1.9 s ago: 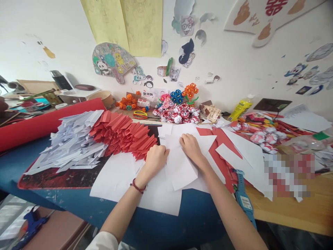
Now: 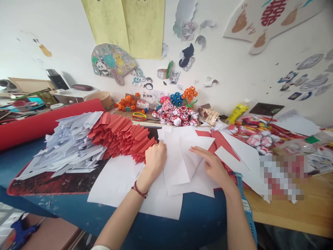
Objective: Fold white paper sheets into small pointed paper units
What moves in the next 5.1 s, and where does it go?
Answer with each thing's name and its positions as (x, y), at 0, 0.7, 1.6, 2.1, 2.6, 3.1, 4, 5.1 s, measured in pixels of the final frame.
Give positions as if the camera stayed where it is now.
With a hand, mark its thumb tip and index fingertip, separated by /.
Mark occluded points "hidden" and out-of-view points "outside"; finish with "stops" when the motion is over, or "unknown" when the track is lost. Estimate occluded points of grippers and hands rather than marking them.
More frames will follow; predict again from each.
creased white paper sheet: (181, 158) (179, 160) (193, 173) (183, 174) (179, 174) (179, 175) (179, 180) (180, 180)
left hand: (164, 145)/(161, 150) (162, 143)/(162, 149) (178, 131)/(178, 131) (182, 132)/(182, 136) (176, 137)/(175, 141) (177, 139)/(178, 142) (180, 143)/(180, 146) (181, 144)/(180, 146)
right hand: (209, 166)/(191, 150) (196, 177)/(188, 165) (200, 146)/(196, 144) (186, 139)/(185, 142) (180, 142)/(179, 145) (181, 142)/(180, 145) (182, 145)/(181, 148) (182, 145)/(183, 148)

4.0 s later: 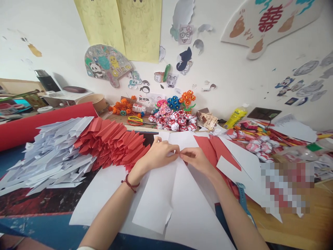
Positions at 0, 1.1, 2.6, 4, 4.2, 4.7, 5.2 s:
creased white paper sheet: (177, 196) (178, 197) (183, 196) (176, 190) (177, 190) (177, 189) (180, 174)
left hand: (178, 153)/(178, 156) (179, 154)/(178, 156) (178, 153)/(178, 155) (175, 148)/(174, 148) (175, 148)/(174, 148) (176, 148)/(175, 147) (177, 147)/(176, 138)
right hand: (180, 156)/(179, 158) (180, 155)/(181, 158) (180, 154)/(180, 156) (182, 150)/(181, 153) (182, 149)/(181, 153) (182, 150)/(181, 152) (193, 142)/(191, 144)

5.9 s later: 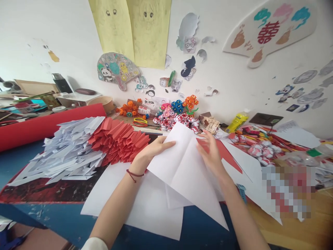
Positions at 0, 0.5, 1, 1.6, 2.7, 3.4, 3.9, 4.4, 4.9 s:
creased white paper sheet: (182, 163) (184, 172) (184, 178) (185, 182) (187, 189) (184, 184) (183, 182) (182, 181) (179, 180)
left hand: (178, 142)/(179, 143) (173, 148)/(171, 142) (172, 147)/(170, 140) (170, 142)/(171, 138) (179, 141)/(182, 140) (183, 152)/(184, 154) (182, 152)/(183, 154) (181, 151)/(182, 153) (179, 149)/(180, 151)
right hand: (197, 146)/(203, 131) (180, 199)/(176, 174) (178, 209)/(175, 190) (192, 204)/(180, 197) (200, 161)/(200, 163) (189, 157)/(189, 159) (188, 158)/(188, 160) (187, 162)/(183, 159) (185, 156)/(183, 153)

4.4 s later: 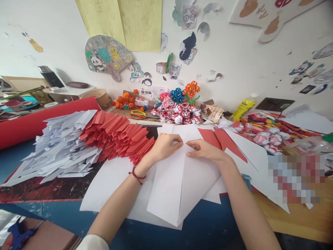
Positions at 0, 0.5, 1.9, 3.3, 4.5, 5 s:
creased white paper sheet: (183, 175) (180, 174) (199, 197) (182, 180) (185, 177) (185, 181)
left hand: (181, 143)/(183, 145) (179, 141)/(181, 143) (175, 126)/(185, 133) (183, 144)/(184, 146) (184, 143)/(184, 145) (184, 146)/(184, 148)
right hand: (187, 155)/(184, 152) (185, 149)/(183, 145) (206, 155)/(199, 148) (187, 145)/(186, 150) (187, 144)/(187, 147) (187, 149)/(187, 150)

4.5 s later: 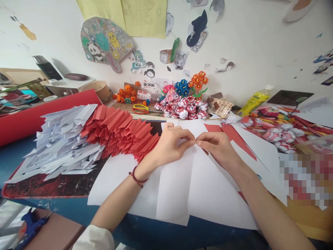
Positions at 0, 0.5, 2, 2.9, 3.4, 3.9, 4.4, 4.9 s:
creased white paper sheet: (195, 179) (195, 183) (194, 171) (195, 176) (195, 175) (195, 175) (198, 165) (196, 165)
left hand: (194, 142)/(194, 144) (193, 145)/(192, 146) (175, 140)/(179, 135) (169, 148)/(170, 137) (167, 154)/(168, 144) (169, 155)/(164, 144) (168, 150)/(168, 139) (167, 157)/(170, 149)
right hand: (196, 143)/(196, 146) (196, 148)/(196, 149) (196, 143)/(196, 137) (194, 146)/(193, 135) (192, 147)/(189, 140) (192, 147)/(189, 141) (192, 141)/(192, 138) (190, 141)/(191, 142)

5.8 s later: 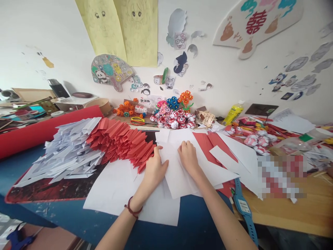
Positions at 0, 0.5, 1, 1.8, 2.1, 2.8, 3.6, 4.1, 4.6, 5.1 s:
creased white paper sheet: (186, 169) (186, 166) (186, 165) (185, 162) (183, 162) (184, 163) (182, 160) stops
left hand: (166, 161)/(163, 149) (167, 156)/(169, 145) (165, 157)/(167, 148) (165, 158)/(167, 152) (168, 157)/(166, 151) (165, 163)/(169, 155) (167, 158)/(169, 155) (165, 162)/(171, 161) (166, 162)/(170, 158) (166, 161)/(169, 158)
right hand: (182, 146)/(182, 148) (189, 142)/(190, 149) (183, 147)/(184, 151) (183, 148)/(184, 151) (182, 151)/(183, 154) (182, 151)/(183, 154) (186, 152)/(187, 157) (185, 152)/(186, 155) (185, 157)/(186, 158) (187, 158)/(187, 156)

